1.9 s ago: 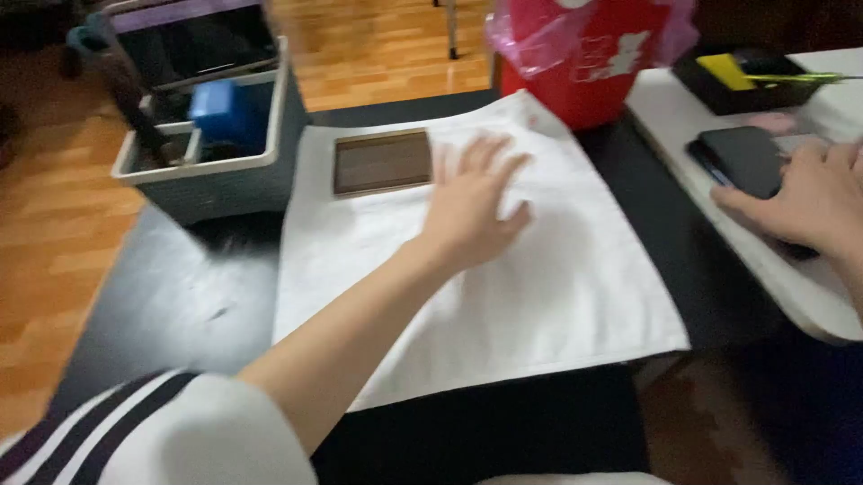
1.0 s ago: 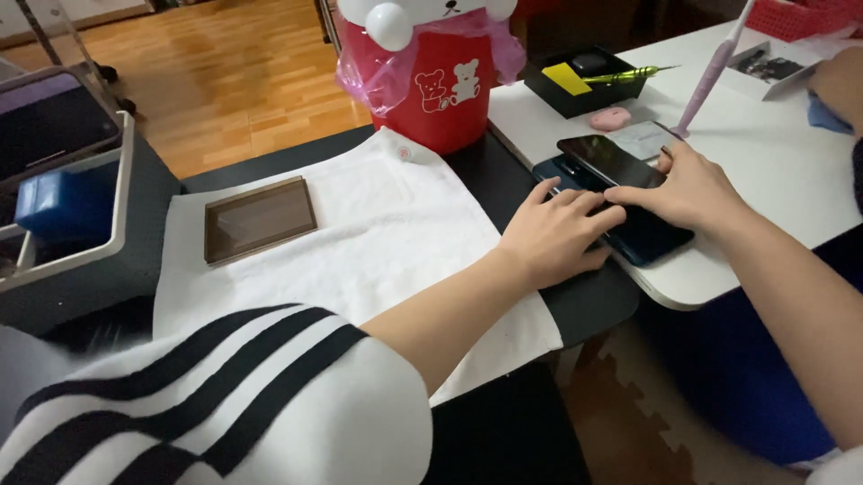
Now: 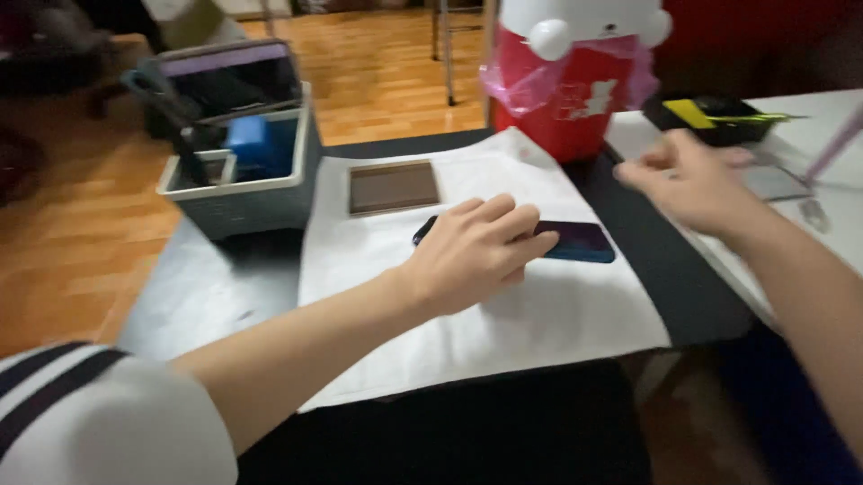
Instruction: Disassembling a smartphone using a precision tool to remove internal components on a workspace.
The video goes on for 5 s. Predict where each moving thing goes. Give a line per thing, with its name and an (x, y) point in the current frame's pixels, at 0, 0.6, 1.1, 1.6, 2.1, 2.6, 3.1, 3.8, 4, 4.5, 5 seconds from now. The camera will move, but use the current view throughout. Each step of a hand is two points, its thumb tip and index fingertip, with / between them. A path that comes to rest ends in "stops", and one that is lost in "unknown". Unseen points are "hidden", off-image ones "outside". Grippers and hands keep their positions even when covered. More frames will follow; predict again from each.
teal smartphone body: (519, 238) (451, 273) (433, 279) (427, 276) (432, 278) (431, 278) (436, 278) (431, 275) (430, 272) (433, 276) (442, 278)
teal phone back cover: (519, 238) (451, 272) (434, 276) (423, 274) (427, 275) (427, 273) (432, 273) (422, 266) (422, 263) (423, 263) (422, 244)
black smartphone: (698, 191) (653, 179) stops
left hand: (521, 244)/(539, 243) (433, 261)/(439, 253) (394, 246)/(395, 243) (390, 251)/(387, 250) (389, 247)/(383, 249) (392, 237)/(386, 252) (411, 222)/(407, 245) (417, 221)/(409, 235) (420, 225)/(414, 231) (414, 228)/(405, 238) (403, 208)/(393, 221)
right hand: (621, 174)/(646, 167) (432, 235)/(452, 241) (431, 234)/(447, 241) (438, 224)/(450, 238) (434, 228)/(447, 246) (433, 223)/(448, 241) (435, 223)/(447, 242) (434, 210)/(446, 234) (432, 210)/(446, 232) (430, 211)/(444, 223) (469, 189)/(475, 218)

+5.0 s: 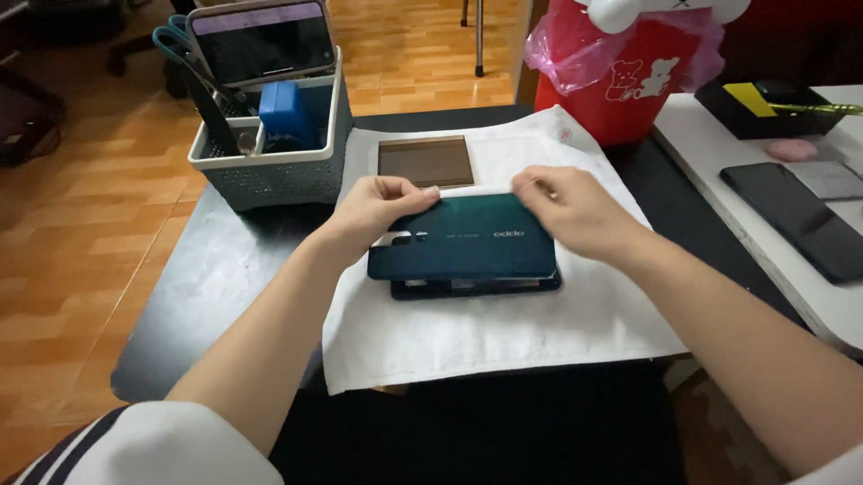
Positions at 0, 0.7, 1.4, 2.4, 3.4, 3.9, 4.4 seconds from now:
teal phone back cover: (462, 237) (680, 160) (658, 190) (636, 198) stops
small silver screwdriver: hidden (755, 242) hidden hidden (450, 226) (436, 215) (438, 217)
small silver screwdriver cap: hidden hidden hidden hidden (438, 225) (418, 212) (423, 215)
left hand: (441, 195)/(429, 208) (531, 186)/(524, 170) (532, 219)/(526, 203) (496, 212)/(503, 200) (440, 227)/(440, 219) (414, 216)/(418, 207) (417, 220)/(424, 219)
right hand: (513, 179)/(516, 209) (718, 212)/(706, 180) (696, 243)/(664, 220) (544, 138)/(530, 155) (448, 204)/(433, 201) (442, 202)/(450, 238) (443, 208)/(455, 237)

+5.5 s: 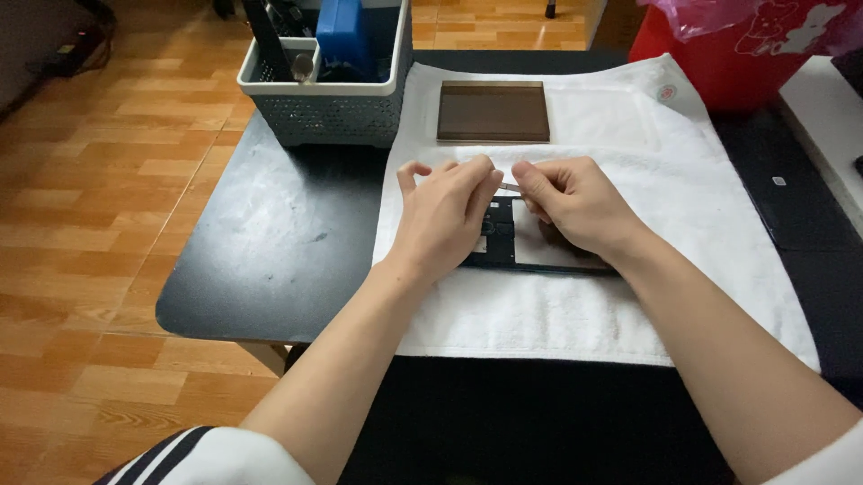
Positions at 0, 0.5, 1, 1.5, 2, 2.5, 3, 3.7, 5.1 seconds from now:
small silver screwdriver cap: hidden hidden (493, 181) (490, 185) (489, 184) (487, 183) (463, 153) (363, 173) hidden
left hand: (497, 176)/(490, 202) (491, 169)/(477, 216) (488, 161)/(482, 219) (486, 161)/(479, 229) (490, 162)/(490, 207) (484, 159)/(480, 225) (463, 155)/(462, 152) (358, 178)/(359, 173) (424, 133)/(414, 141)
right hand: (513, 162)/(529, 215) (512, 169)/(525, 199) (527, 142)/(524, 210) (511, 190)/(513, 181) (507, 162)/(512, 210) (508, 186)/(511, 190) (520, 186)/(519, 179) (521, 191)/(514, 183) (523, 197)/(522, 194)

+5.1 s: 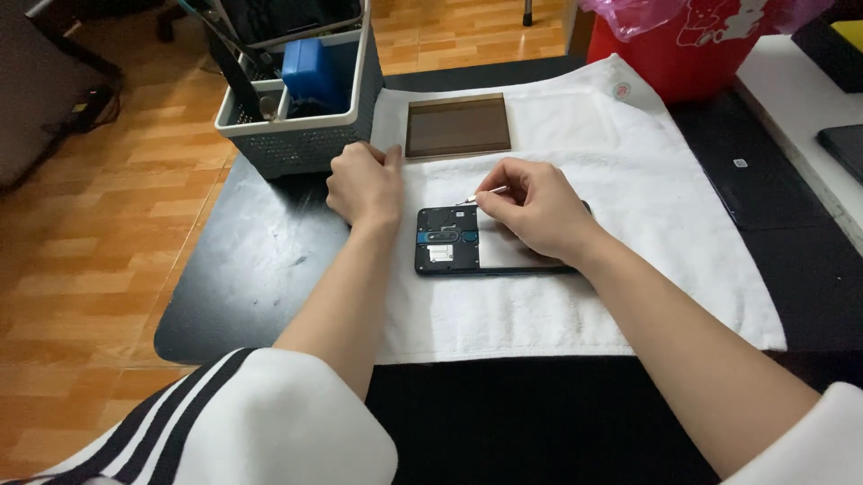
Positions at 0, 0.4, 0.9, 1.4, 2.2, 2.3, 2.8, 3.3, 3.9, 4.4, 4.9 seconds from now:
small silver screwdriver: (481, 195) (482, 195) (483, 197) (481, 195) (482, 195) (483, 193) (490, 187) (469, 184) (454, 182) (437, 185) (426, 197)
flat brown translucent case: (457, 125) (457, 125) (457, 125) (457, 125) (444, 127) stops
left hand: (389, 153)/(382, 162) (385, 159)/(380, 165) (375, 153)/(379, 168) (419, 167)/(427, 141) (414, 167)/(412, 148) (411, 167)/(406, 146) (422, 194)/(445, 175) (419, 211)/(439, 191) (430, 215)/(437, 179) (418, 210)/(431, 180) (410, 210)/(430, 183)
right hand: (478, 205)/(477, 203) (478, 205)/(477, 202) (482, 203)/(481, 200) (478, 203)/(481, 202) (483, 201)/(482, 197) (479, 203)/(480, 201) (488, 197)/(485, 186) (463, 187)/(470, 186) (442, 169)/(454, 183) (422, 181)/(435, 189) (410, 192)/(427, 204)

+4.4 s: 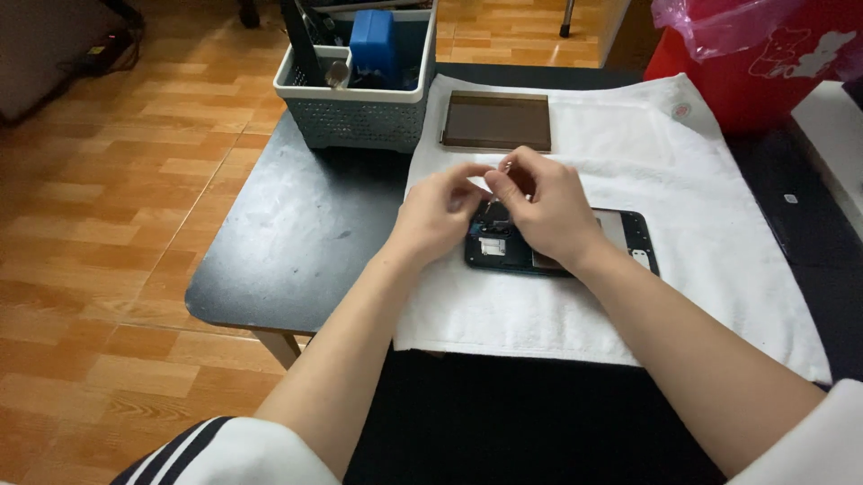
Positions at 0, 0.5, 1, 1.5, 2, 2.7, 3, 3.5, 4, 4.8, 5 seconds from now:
small silver screwdriver: (502, 176) (490, 187) (486, 188) (490, 188) (481, 188) (479, 188) (495, 178) (481, 176) (476, 173) stops
left hand: (476, 199)/(493, 171) (465, 198)/(490, 174) (464, 206)/(489, 186) (491, 215)/(506, 178) (493, 220)/(498, 185) (471, 213)/(496, 175) (429, 203)/(458, 166) (448, 206)/(465, 179) (455, 206)/(469, 179) (475, 203)/(478, 160) (477, 201)/(482, 154)
right hand: (489, 170)/(498, 180) (476, 180)/(489, 194) (469, 185)/(490, 202) (475, 195)/(494, 204) (476, 189)/(485, 208) (464, 190)/(484, 211) (479, 167)/(496, 193) (468, 168)/(486, 190) (466, 174)/(480, 193) (459, 185)/(476, 204) (458, 178)/(463, 171)

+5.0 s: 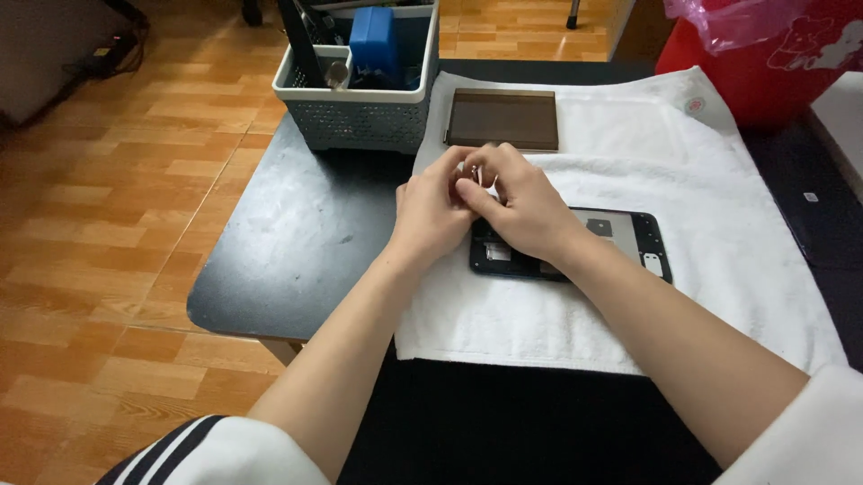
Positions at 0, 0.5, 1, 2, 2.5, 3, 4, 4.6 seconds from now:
small silver screwdriver: (479, 176) (481, 175) (479, 173) (481, 173) (479, 167) (482, 170) (485, 163) (493, 165)
left hand: (482, 203)/(486, 155) (483, 204)/(485, 164) (479, 203)/(487, 164) (470, 184)/(462, 144) (478, 173)/(484, 163) (489, 176)/(488, 169) (486, 164)/(483, 159) (497, 164)/(498, 161)
right hand: (461, 181)/(467, 173) (469, 184)/(488, 185) (478, 176)/(482, 190) (476, 172)/(478, 187) (479, 184)/(486, 201) (471, 186)/(485, 189) (466, 193)/(474, 195) (473, 185)/(480, 190)

